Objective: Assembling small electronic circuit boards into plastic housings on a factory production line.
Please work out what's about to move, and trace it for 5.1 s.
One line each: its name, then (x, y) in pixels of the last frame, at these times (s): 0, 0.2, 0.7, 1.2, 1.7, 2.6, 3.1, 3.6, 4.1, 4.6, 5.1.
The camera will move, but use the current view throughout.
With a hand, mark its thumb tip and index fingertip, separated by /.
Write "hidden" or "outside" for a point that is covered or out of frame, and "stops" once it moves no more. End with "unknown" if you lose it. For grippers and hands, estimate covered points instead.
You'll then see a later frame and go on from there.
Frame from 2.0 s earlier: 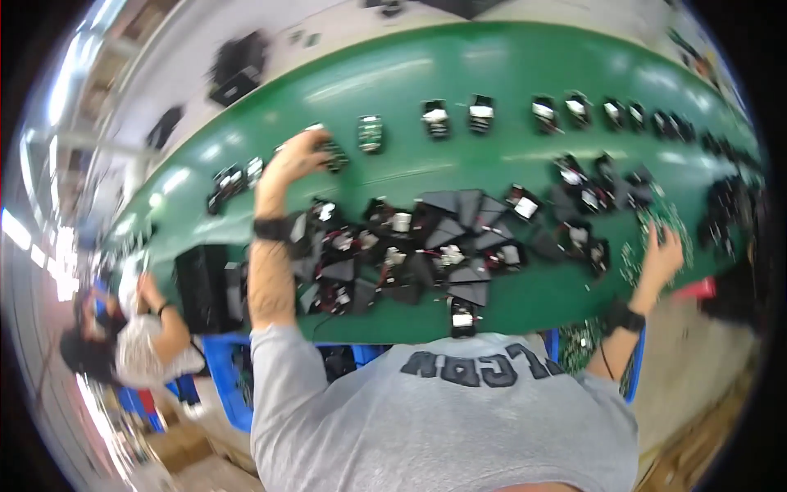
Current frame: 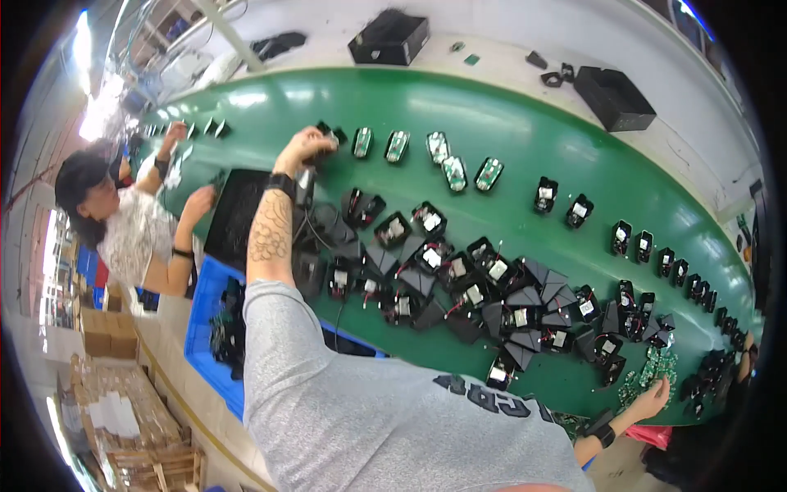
bunch of black plastic housings: (325, 140) (237, 150) (252, 334) hidden hidden hidden hidden hidden hidden hidden hidden
black plastic housing with wires: (546, 194) (546, 194) (546, 194) (546, 194) (546, 194) (548, 206) (563, 321) (564, 321) (566, 327) (566, 319) (566, 314)
green circuit board: hidden hidden hidden hidden hidden (621, 360) (586, 346) (578, 356) (567, 348) (564, 360) (557, 364)
left hand: (330, 154)/(326, 138) (230, 161)/(239, 144) (260, 344)/(245, 331) (476, 299)/(488, 275) (569, 348)/(580, 334) (543, 194)/(556, 179) (568, 321)/(577, 298) (569, 309)/(577, 298) (573, 321)/(582, 308) (574, 314)/(577, 300) (565, 324)/(582, 287)
right hand: (662, 379)/(667, 375) (671, 369)/(674, 369) (658, 362)/(666, 366) (632, 386)/(649, 394) (645, 366)/(658, 365) (643, 340)/(630, 340) (595, 329)/(596, 314) (590, 352)/(597, 337) (581, 344)/(586, 334) (569, 344)/(569, 327) (560, 342)/(555, 331)

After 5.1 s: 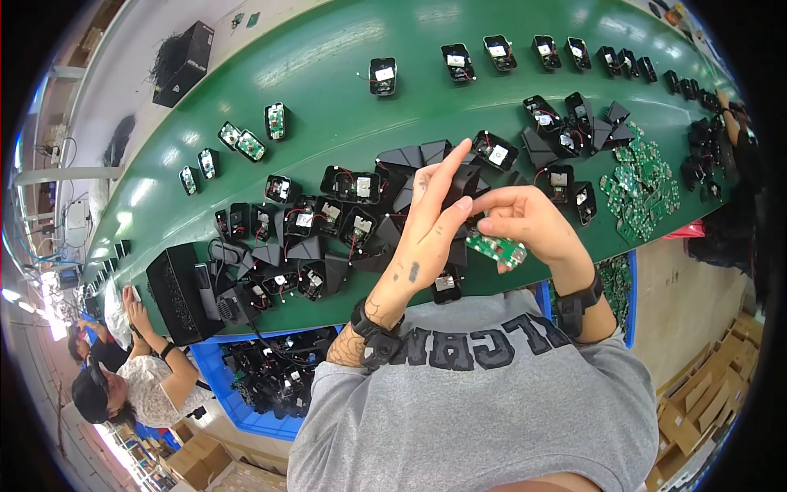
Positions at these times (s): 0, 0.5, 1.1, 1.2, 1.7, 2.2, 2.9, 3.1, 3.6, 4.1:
black plastic housing with wires: (459, 191) (444, 193) (456, 198) (455, 199) (461, 204) (471, 209) (467, 216) (468, 212) (469, 219) (472, 242)
green circuit board: (496, 248) (502, 251) (531, 203) (509, 217) (477, 215) (478, 204) (467, 216) (469, 211) (469, 221) (471, 253)
left hand: (467, 202)/(462, 146) (447, 200)/(437, 150) (439, 185)/(443, 147) (440, 186)/(443, 148) (444, 187)/(449, 153) (456, 197)/(457, 157) (448, 203)/(465, 164) (453, 212)/(462, 163) (461, 238)/(470, 172) (457, 270)/(484, 199)
right hand: (481, 223)/(470, 214) (480, 233)/(474, 240) (532, 174)/(525, 162) (516, 181)/(513, 168) (489, 191)/(494, 178) (493, 183)/(495, 172) (481, 194)/(482, 184) (484, 190)/(486, 179) (495, 235)/(476, 225) (487, 248)/(487, 243)

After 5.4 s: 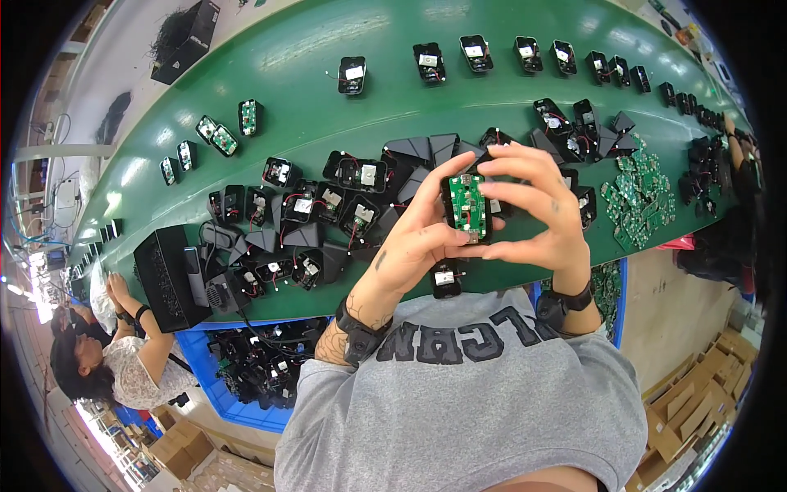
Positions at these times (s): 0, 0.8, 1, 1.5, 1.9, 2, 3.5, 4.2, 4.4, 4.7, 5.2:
black plastic housing with wires: (467, 208) (474, 210) (471, 207) (459, 194) (456, 186) (460, 189) (446, 192) (443, 203) (446, 191) (454, 182) (450, 163)
green circuit board: (467, 207) (473, 209) (473, 206) (460, 196) (455, 186) (459, 189) (460, 194) (443, 207) (447, 196) (457, 184) (469, 169)
left hand: (465, 239)/(471, 156) (479, 226)/(479, 159) (476, 216)/(484, 166) (469, 207)/(463, 157) (454, 215)/(451, 139) (450, 216)/(451, 142) (453, 208)/(434, 173) (426, 189)/(432, 181) (429, 179)/(434, 170) (445, 184)/(435, 162) (461, 184)/(435, 148)
right hand: (484, 244)/(484, 188) (479, 206)/(467, 166) (473, 204)/(466, 163) (473, 193)/(465, 150) (465, 223)/(466, 205) (467, 219)/(464, 207) (473, 208)/(477, 210) (481, 220)/(468, 211) (480, 204)/(466, 196) (479, 190)/(478, 179) (472, 171)/(475, 160)

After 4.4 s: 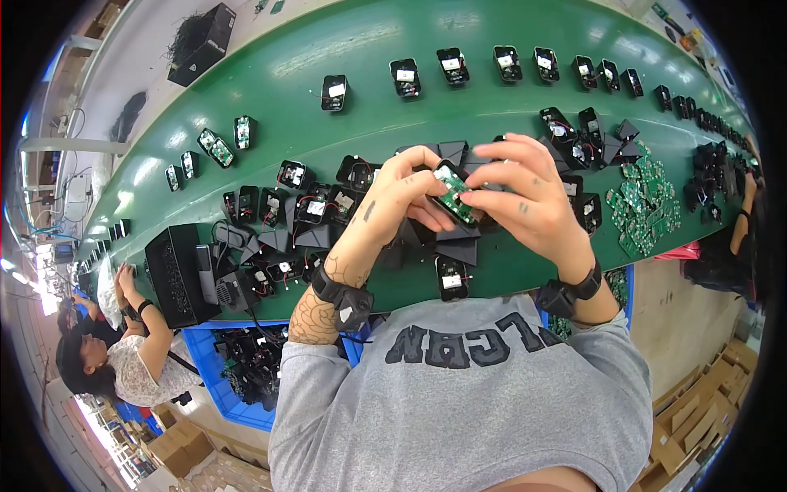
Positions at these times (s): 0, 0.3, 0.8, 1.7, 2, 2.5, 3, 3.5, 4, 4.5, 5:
black plastic housing with wires: (455, 194) (464, 182) (460, 166) (255, 117) (265, 112) stops
green circuit board: (455, 193) (464, 180) (476, 167) (253, 117) (256, 115) (261, 110) stops
black plastic housing with wires: (334, 93) (334, 93) (334, 93) (334, 93) (334, 93) (342, 87) (321, 96) (364, 158) (422, 181) (444, 183) (452, 180)
green circuit board: hidden hidden hidden hidden (645, 170) (662, 177) (601, 175) (522, 177) (491, 184) (480, 199) (473, 208)
left hand: (439, 182)/(444, 174) (454, 186)/(445, 166) (469, 187)/(444, 152) (246, 112)/(252, 98) (294, 86)/(295, 81) (328, 91)/(334, 76) (327, 107)/(336, 86) (374, 154)/(389, 125) (443, 188)/(428, 143) (457, 190)/(445, 143) (461, 186)/(450, 140)
right hand: (487, 206)/(474, 197) (486, 192)/(485, 181) (480, 175)/(482, 165) (652, 187)/(656, 180) (639, 173)/(654, 168) (662, 179)/(672, 167) (616, 182)/(623, 174) (528, 187)/(521, 156) (506, 156)/(487, 136) (483, 176)/(476, 160) (480, 187)/(480, 168)

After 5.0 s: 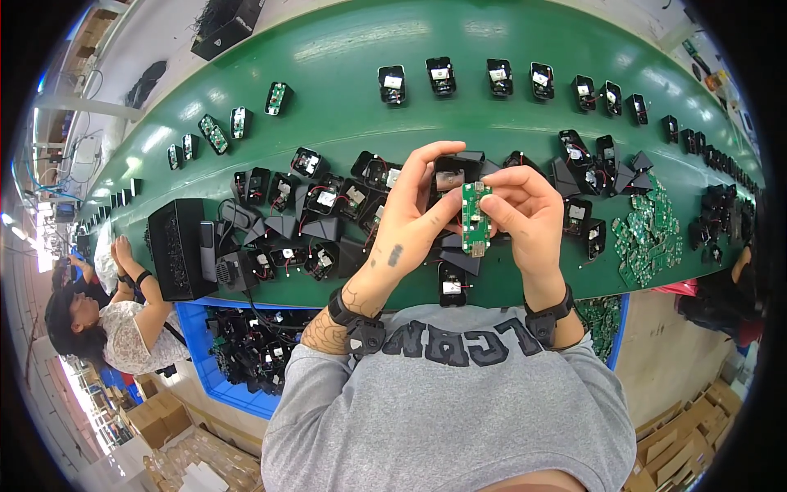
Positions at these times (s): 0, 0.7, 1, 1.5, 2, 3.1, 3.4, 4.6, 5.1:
black plastic housing with wires: (455, 188) (467, 185) (476, 185) (486, 190) (502, 198) (500, 189) (507, 187) (514, 193) (508, 182)
green circuit board: (475, 218) (480, 220) (494, 221) (495, 204) (499, 200) (495, 187) (501, 186) (512, 191) (515, 185)
left hand: (465, 194)/(460, 147) (478, 188)/(468, 142) (487, 192)/(477, 144) (483, 200)/(484, 148) (516, 239)/(500, 148) (514, 211)/(503, 154) (525, 215)/(508, 153) (513, 201)/(517, 165) (505, 197)/(508, 160)
right hand: (484, 198)/(487, 179) (493, 208)/(498, 186) (507, 201)/(509, 181) (508, 198)/(516, 176) (512, 192)/(521, 170) (519, 218)/(530, 191) (520, 202)/(523, 196) (543, 199)/(540, 200) (524, 197)/(531, 198)

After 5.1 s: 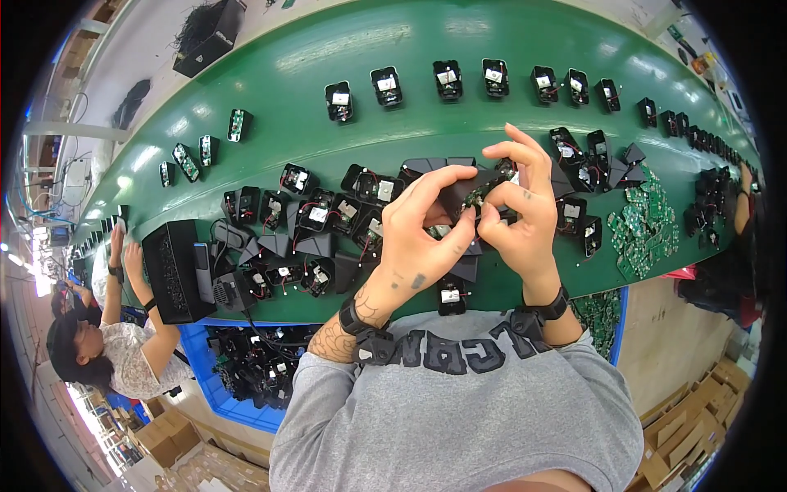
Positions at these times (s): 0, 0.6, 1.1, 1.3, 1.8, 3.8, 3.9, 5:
black plastic housing with wires: (469, 196) (470, 198) (484, 197) (485, 198) (487, 170) (267, 117) stops
green circuit board: (480, 197) (483, 196) (486, 196) (486, 197) (501, 168) (265, 116) stops
black plastic housing with wires: (338, 101) (338, 101) (338, 101) (338, 101) (338, 101) (433, 178) (438, 180) (476, 203)
green circuit board: hidden hidden hidden hidden hidden (507, 209) (499, 207) (484, 201)
left hand: (466, 212)/(468, 172) (469, 214)/(473, 174) (475, 179)/(479, 186) (479, 184)/(478, 195) (497, 187)/(493, 145) (418, 169)/(425, 135) (425, 172)/(433, 138) (465, 191)/(473, 147)
right hand: (488, 210)/(496, 211) (490, 209)/(496, 211) (518, 222)/(509, 212) (520, 217)/(513, 208) (513, 181)/(519, 171) (528, 175)/(515, 154) (517, 177)/(505, 159) (495, 177)/(488, 160)

